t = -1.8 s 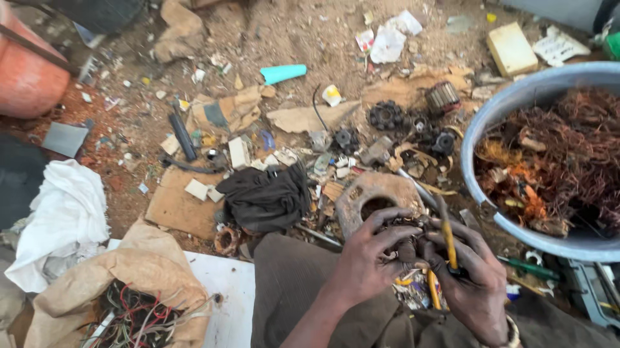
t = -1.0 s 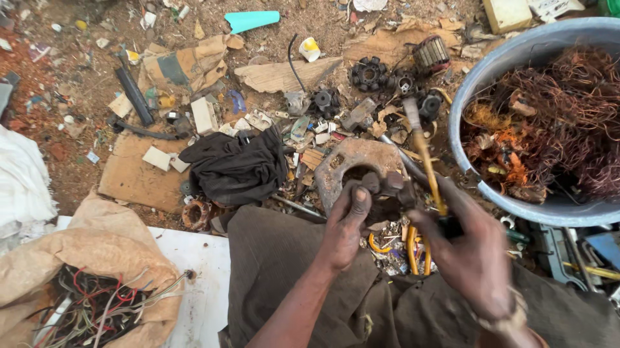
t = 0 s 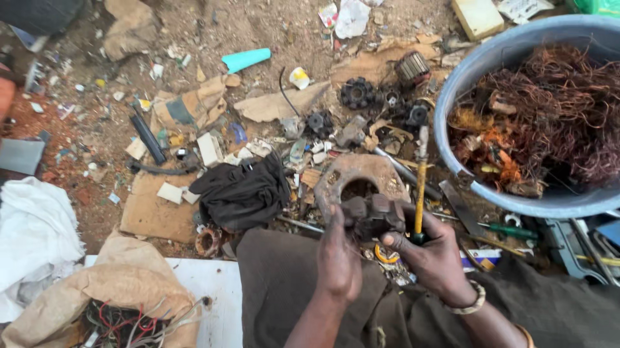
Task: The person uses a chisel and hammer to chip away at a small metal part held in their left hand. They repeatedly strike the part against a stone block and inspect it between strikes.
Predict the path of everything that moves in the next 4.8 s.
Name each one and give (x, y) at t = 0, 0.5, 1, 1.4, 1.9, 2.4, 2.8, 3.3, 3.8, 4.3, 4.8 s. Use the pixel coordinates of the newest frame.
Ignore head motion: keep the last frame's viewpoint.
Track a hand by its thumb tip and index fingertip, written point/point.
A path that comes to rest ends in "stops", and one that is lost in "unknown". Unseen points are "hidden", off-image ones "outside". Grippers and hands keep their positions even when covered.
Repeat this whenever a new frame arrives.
small dark metal stator core: (374, 217) (384, 221) (397, 217) (407, 211) (397, 205) (394, 216) (391, 213) (393, 219) (393, 220) (379, 223) (370, 214)
flat screwdriver with yellow shaft and green handle: (420, 193) (438, 227) (433, 198) (450, 201) (458, 203) (464, 199) (458, 195) (470, 199) (467, 200) (457, 199) (436, 203)
left hand: (333, 213)/(354, 198) (344, 222)/(363, 195) (391, 243)/(370, 185) (260, 194)/(243, 185) (312, 196)/(291, 168) (383, 197)/(390, 180) (387, 217)/(389, 185) (407, 237)/(392, 193) (393, 237)/(385, 208) (357, 222)/(358, 201) (346, 216)/(349, 194)
right hand: (388, 241)/(396, 207) (403, 226)/(411, 202) (420, 217)/(403, 212) (416, 218)/(413, 200) (409, 230)/(416, 187) (404, 237)/(409, 192) (406, 237)/(403, 197) (412, 240)/(409, 200) (419, 233)/(411, 197) (400, 245)/(405, 198) (385, 242)/(386, 214)

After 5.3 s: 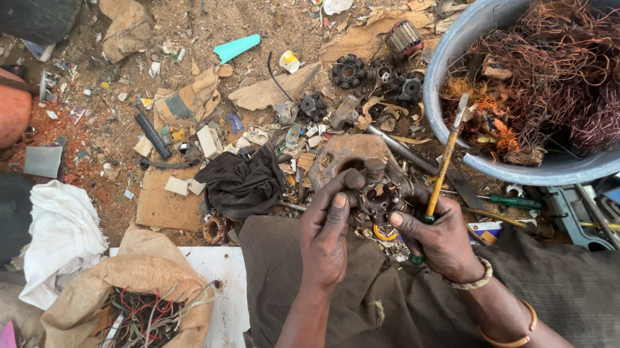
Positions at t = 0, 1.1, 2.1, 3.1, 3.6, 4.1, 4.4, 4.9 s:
small dark metal stator core: (378, 193) (413, 221) (394, 204) (372, 214) stops
flat screwdriver with yellow shaft and green handle: (440, 178) (465, 168) (451, 187) (448, 266) (444, 274) (453, 274) (458, 279) (453, 272)
left hand: (341, 198)/(353, 176) (408, 260)/(389, 214) (406, 238)/(378, 192) (396, 233)/(382, 200) (399, 243)/(385, 196) (408, 244)/(389, 193) (405, 242)/(394, 197) (405, 242)/(392, 198)
right hand: (395, 216)/(391, 196) (427, 217)/(400, 186) (404, 205)/(401, 189) (483, 315)/(475, 281) (484, 331)/(471, 291) outside/(482, 295) outside/(490, 304) (525, 339)/(478, 289)

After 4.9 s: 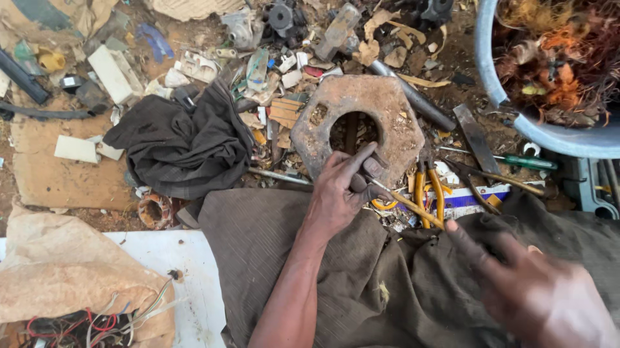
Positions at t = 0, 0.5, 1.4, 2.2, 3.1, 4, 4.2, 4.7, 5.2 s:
small dark metal stator core: (364, 173) (365, 173) (368, 172) (367, 167) (353, 165) (353, 165) (353, 165) (348, 160) (361, 167)
flat screwdriver with yellow shaft and green handle: (426, 216) (428, 219) (435, 214) (430, 207) (487, 163) (424, 141) (424, 136) (425, 134) (396, 129)
crumpled black cloth: (182, 141) (182, 141) (182, 141) (182, 141) (182, 141) (174, 133) (167, 146) (172, 161) (172, 161)
left hand: (387, 194)/(372, 141) (389, 195)/(374, 141) (393, 191)/(378, 141) (388, 185)/(372, 136) (274, 141)/(233, 104) (151, 142)/(133, 117) (146, 145)/(112, 109) (359, 176)/(319, 122) (348, 181)/(354, 136)
right hand: (489, 275)/(451, 233) (476, 267)/(453, 224) (496, 275)/(467, 227) (459, 243)/(450, 214) (492, 195)/(494, 183) (426, 163)/(423, 153) (423, 156)/(416, 152) (393, 166)/(410, 169) (372, 166)/(387, 145)

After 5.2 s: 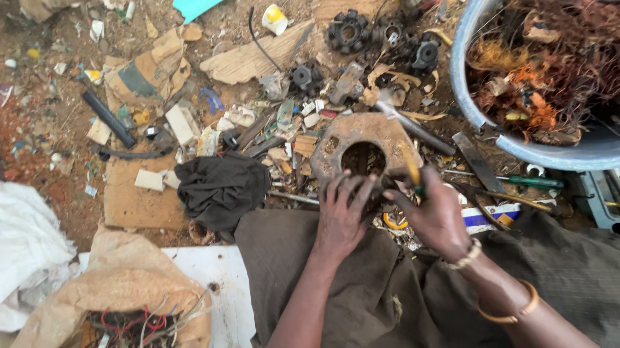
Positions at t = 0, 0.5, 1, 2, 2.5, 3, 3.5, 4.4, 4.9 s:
small dark metal stator core: (373, 193) (369, 201) (360, 205) (352, 201) (362, 206) (363, 208) (363, 210) (351, 212) (363, 214)
flat screwdriver with yellow shaft and green handle: (411, 164) (405, 172) (382, 196) (423, 262) (421, 271) (419, 271) (420, 267) (400, 260) (432, 287)
left hand: (370, 213)/(372, 171) (371, 218)/(356, 186) (368, 220)/(353, 191) (386, 238)/(357, 184) (387, 242)/(370, 190) (381, 238)/(371, 192) (384, 236)/(368, 194) (366, 237)/(345, 201) (379, 239)/(358, 198)
right hand: (391, 198)/(404, 178) (392, 208)/(398, 194) (378, 220)/(380, 197) (458, 309)/(455, 280) (465, 324)/(456, 293) (475, 344)/(447, 297) (473, 327)/(452, 288) (446, 306)/(423, 271) outside/(466, 308)

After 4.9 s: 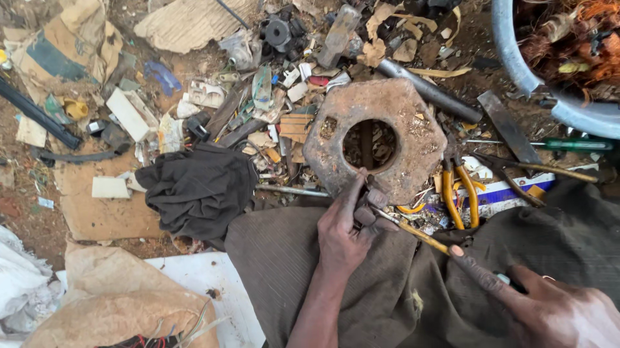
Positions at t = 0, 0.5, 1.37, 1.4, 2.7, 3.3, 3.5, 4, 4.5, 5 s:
small dark metal stator core: (369, 205) (374, 203) (380, 207) (381, 207) (388, 189) (393, 187) (393, 186) (372, 186) (369, 189) (375, 187)
flat screwdriver with yellow shaft and green handle: (436, 245) (452, 234) (458, 251) (458, 250) (475, 240) (473, 230) (467, 220) (450, 220) (409, 215) (448, 225)
left hand: (384, 214)/(356, 170) (385, 212)/(363, 171) (403, 231)/(371, 172) (398, 234)/(372, 174) (413, 209)/(382, 164) (413, 199)/(389, 164) (413, 194)/(393, 162) (392, 190)/(371, 161) (382, 191)/(368, 168) (386, 194)/(374, 162)
right hand: (514, 304)/(471, 264) (518, 284)/(475, 248) (517, 302)/(506, 267) (519, 305)/(504, 270) (543, 288)/(521, 258) (573, 289)/(511, 240) (564, 272)/(520, 230) (514, 254)/(494, 223) (459, 242)/(445, 220) (536, 287)/(502, 247)

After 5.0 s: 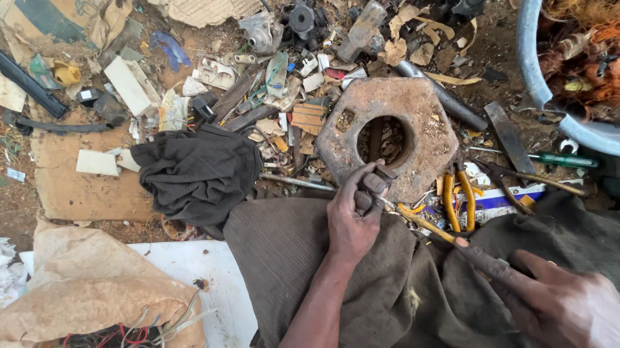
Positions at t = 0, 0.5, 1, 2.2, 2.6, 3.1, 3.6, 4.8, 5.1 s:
small dark metal stator core: (371, 189) (370, 186) (366, 194) (348, 160) (344, 156) (356, 149) (354, 161) (372, 194) (372, 193)
flat screwdriver with yellow shaft and green handle: (438, 232) (434, 220) (401, 220) (474, 156) stops
left hand: (380, 197)/(372, 163) (383, 192)/(371, 163) (380, 196)/(369, 172) (341, 150)/(323, 142) (338, 164)/(324, 158) (344, 163)/(326, 149) (320, 141)/(321, 137) (349, 174)/(356, 173) (347, 179)/(353, 173)
right hand: (511, 297)/(483, 257) (507, 274)/(474, 241) (444, 261)/(432, 234) (382, 193)/(392, 149) (340, 184)/(347, 129) (363, 158)/(375, 127) (367, 159)/(361, 133) (377, 203)/(373, 169) (373, 203)/(377, 169)

